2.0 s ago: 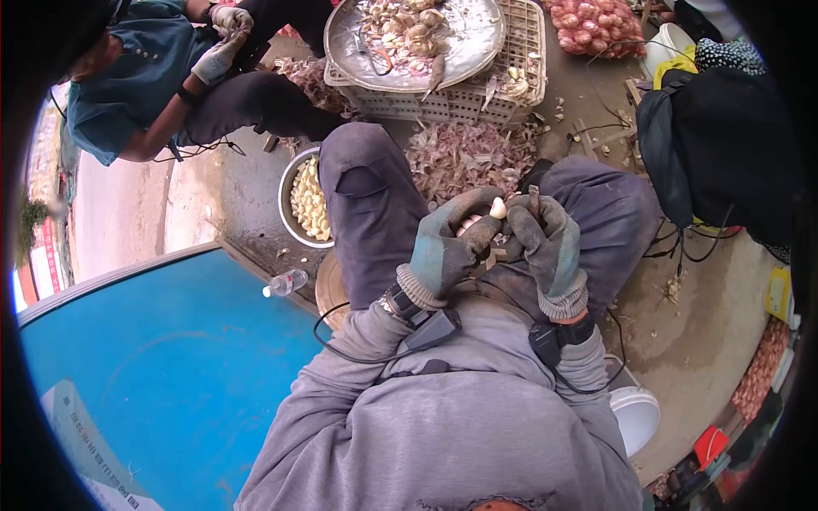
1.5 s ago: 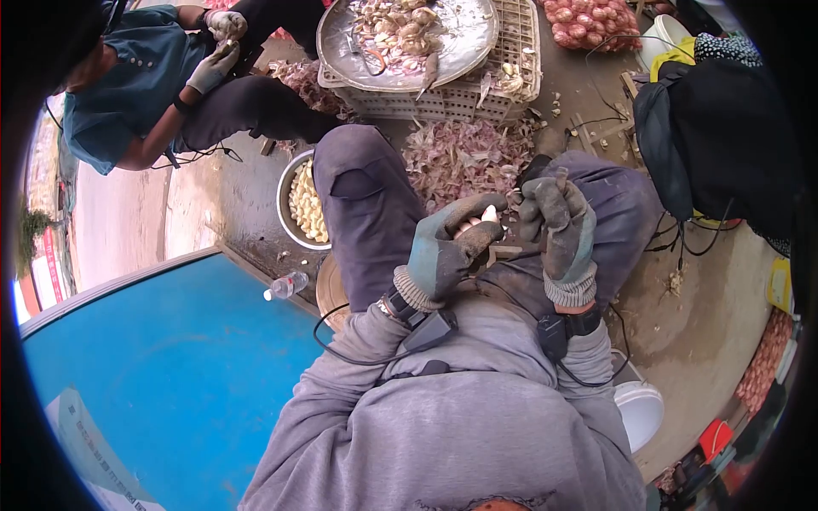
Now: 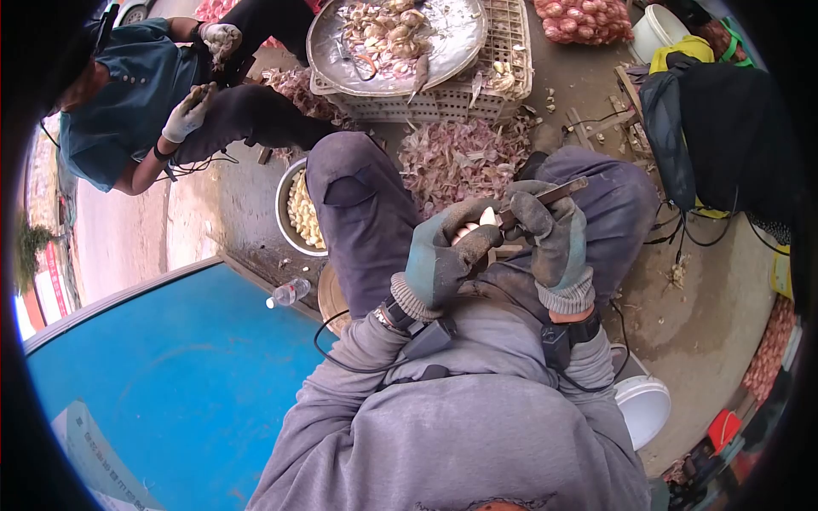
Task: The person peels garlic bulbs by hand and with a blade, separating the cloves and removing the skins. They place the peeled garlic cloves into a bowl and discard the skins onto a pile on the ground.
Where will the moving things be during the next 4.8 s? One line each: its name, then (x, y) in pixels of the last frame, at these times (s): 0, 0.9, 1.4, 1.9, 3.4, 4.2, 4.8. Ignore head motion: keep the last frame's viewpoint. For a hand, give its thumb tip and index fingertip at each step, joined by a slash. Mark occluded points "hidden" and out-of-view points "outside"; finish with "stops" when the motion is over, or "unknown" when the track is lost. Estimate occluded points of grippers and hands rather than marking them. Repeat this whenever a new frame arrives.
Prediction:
small metal knife: (546, 199) (564, 196) (551, 204) (554, 208) (553, 212) (511, 207) (481, 206)
handful of garlic cloves: (469, 231) (471, 224) (482, 227) (470, 227) (470, 238) (307, 254) (274, 244)
left hand: (493, 231)/(494, 207) (489, 226)/(497, 209) (495, 232)/(500, 212) (491, 229)/(493, 205) (496, 238)/(501, 217) (293, 233)/(301, 237) (254, 232)/(270, 202)
right hand: (521, 200)/(510, 192) (538, 201)/(528, 188) (520, 206)/(515, 192) (521, 209)/(517, 198) (532, 217)/(521, 207) (491, 216)/(487, 211) (461, 219)/(462, 211)

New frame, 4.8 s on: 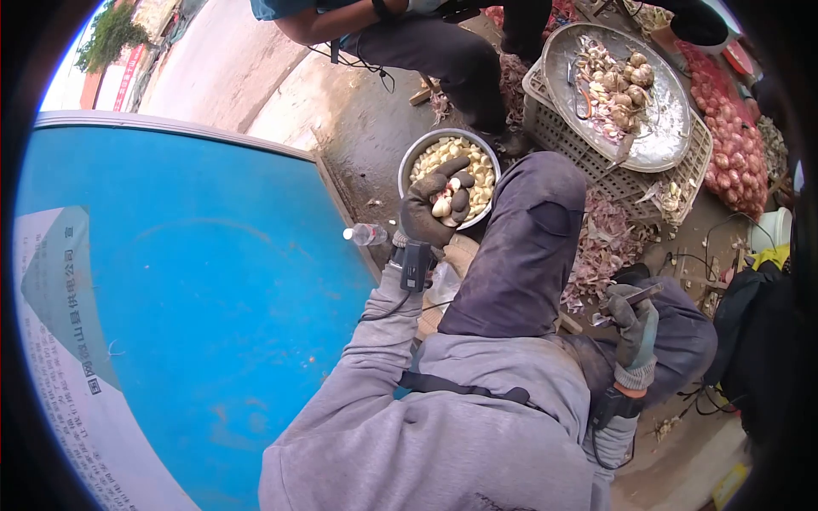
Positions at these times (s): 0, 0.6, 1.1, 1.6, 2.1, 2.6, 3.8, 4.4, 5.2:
small metal knife: (633, 299) (665, 337) (666, 352) (665, 354) (670, 356) (674, 359) (672, 350) (671, 351) (668, 362)
handful of garlic cloves: (445, 202) (587, 317) (599, 340) (599, 339) (599, 345) (598, 354) (616, 331) (621, 330) (598, 344)
single garlic clove: hidden (607, 306) (623, 328) (620, 331) (622, 332) (630, 344) (634, 335) (634, 334) (628, 321)
left hand: (437, 177)/(464, 161) (613, 311)/(627, 287) (616, 348)/(636, 326) (616, 348)/(635, 326) (622, 321)/(631, 332) (628, 327)/(635, 342) (632, 343)/(631, 332) (635, 341)/(634, 333) (630, 322)/(634, 316)
right hand: (617, 299)/(614, 291) (637, 332)/(649, 308) (663, 354)/(647, 326) (657, 352)/(648, 327) (633, 361)/(644, 339) (646, 355)/(657, 340) (657, 341)/(658, 326) (657, 341)/(656, 330) (650, 359)/(646, 348)

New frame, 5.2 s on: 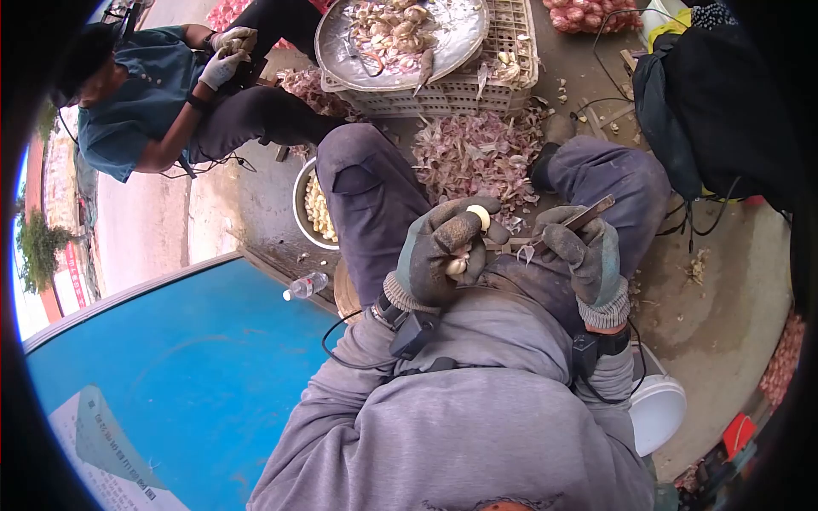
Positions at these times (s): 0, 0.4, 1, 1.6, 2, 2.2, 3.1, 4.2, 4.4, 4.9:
small metal knife: (578, 221) (568, 214) (559, 217) (562, 211) (569, 214) (555, 222) (537, 198) (542, 201) (537, 195) (490, 187)
handful of garlic cloves: (458, 262) (475, 237) (484, 241) (483, 241) (483, 241) (467, 263) (474, 238) (458, 231) (455, 230) (382, 222)
single garlic clove: (478, 217) (497, 227) (502, 233) (513, 250) (511, 238) (497, 221) (502, 223) (519, 216) (513, 208) (420, 199)
left hand: (472, 218)/(490, 206) (498, 237)/(505, 216) (502, 245)/(506, 220) (506, 256)/(516, 229) (506, 248)/(512, 226) (493, 228)/(504, 220) (500, 238)/(499, 214) (476, 244)/(480, 227) (480, 238)/(484, 221) (407, 209)/(412, 193)
right hand: (543, 235)/(538, 225) (532, 226)/(528, 201) (525, 232)/(521, 213) (528, 229)/(522, 223) (539, 224)/(531, 218) (525, 239)/(521, 231) (507, 223)/(509, 216) (533, 204)/(517, 205) (531, 198)/(513, 204) (471, 202)/(467, 200)

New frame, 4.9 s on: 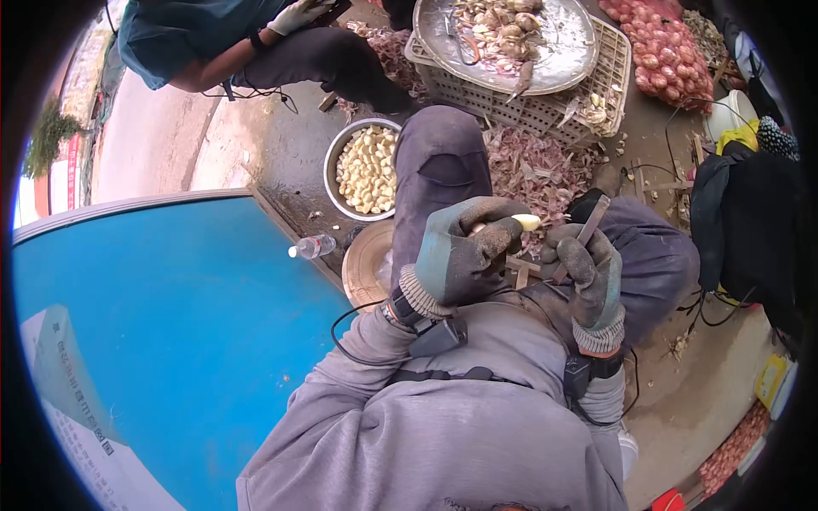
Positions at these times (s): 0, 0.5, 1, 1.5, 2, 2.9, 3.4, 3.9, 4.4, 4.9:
small metal knife: (584, 234) (568, 224) (561, 221) (586, 222) (600, 249) (604, 256) (602, 247) (605, 248) (595, 253) (617, 229)
handful of garlic cloves: (478, 230) (351, 227) (336, 199) (463, 234) (528, 263) (545, 253) (546, 249) (555, 250) (553, 255) (554, 260)
left hand: (512, 228)/(515, 212) (340, 199)/(351, 202) (318, 172)/(345, 165) (481, 213)/(501, 182) (543, 246)/(566, 226) (561, 265)/(571, 248) (561, 253)/(564, 243) (568, 263)/(572, 235) (569, 261)/(571, 246) (569, 277)/(572, 264)
right hand: (567, 242)/(555, 235) (555, 228)/(544, 226) (549, 224)/(538, 225) (561, 235)/(551, 222) (575, 252)/(577, 233) (586, 259)/(578, 257) (583, 261)/(569, 254) (586, 251)/(578, 248) (574, 258)/(575, 252) (643, 221)/(606, 199)

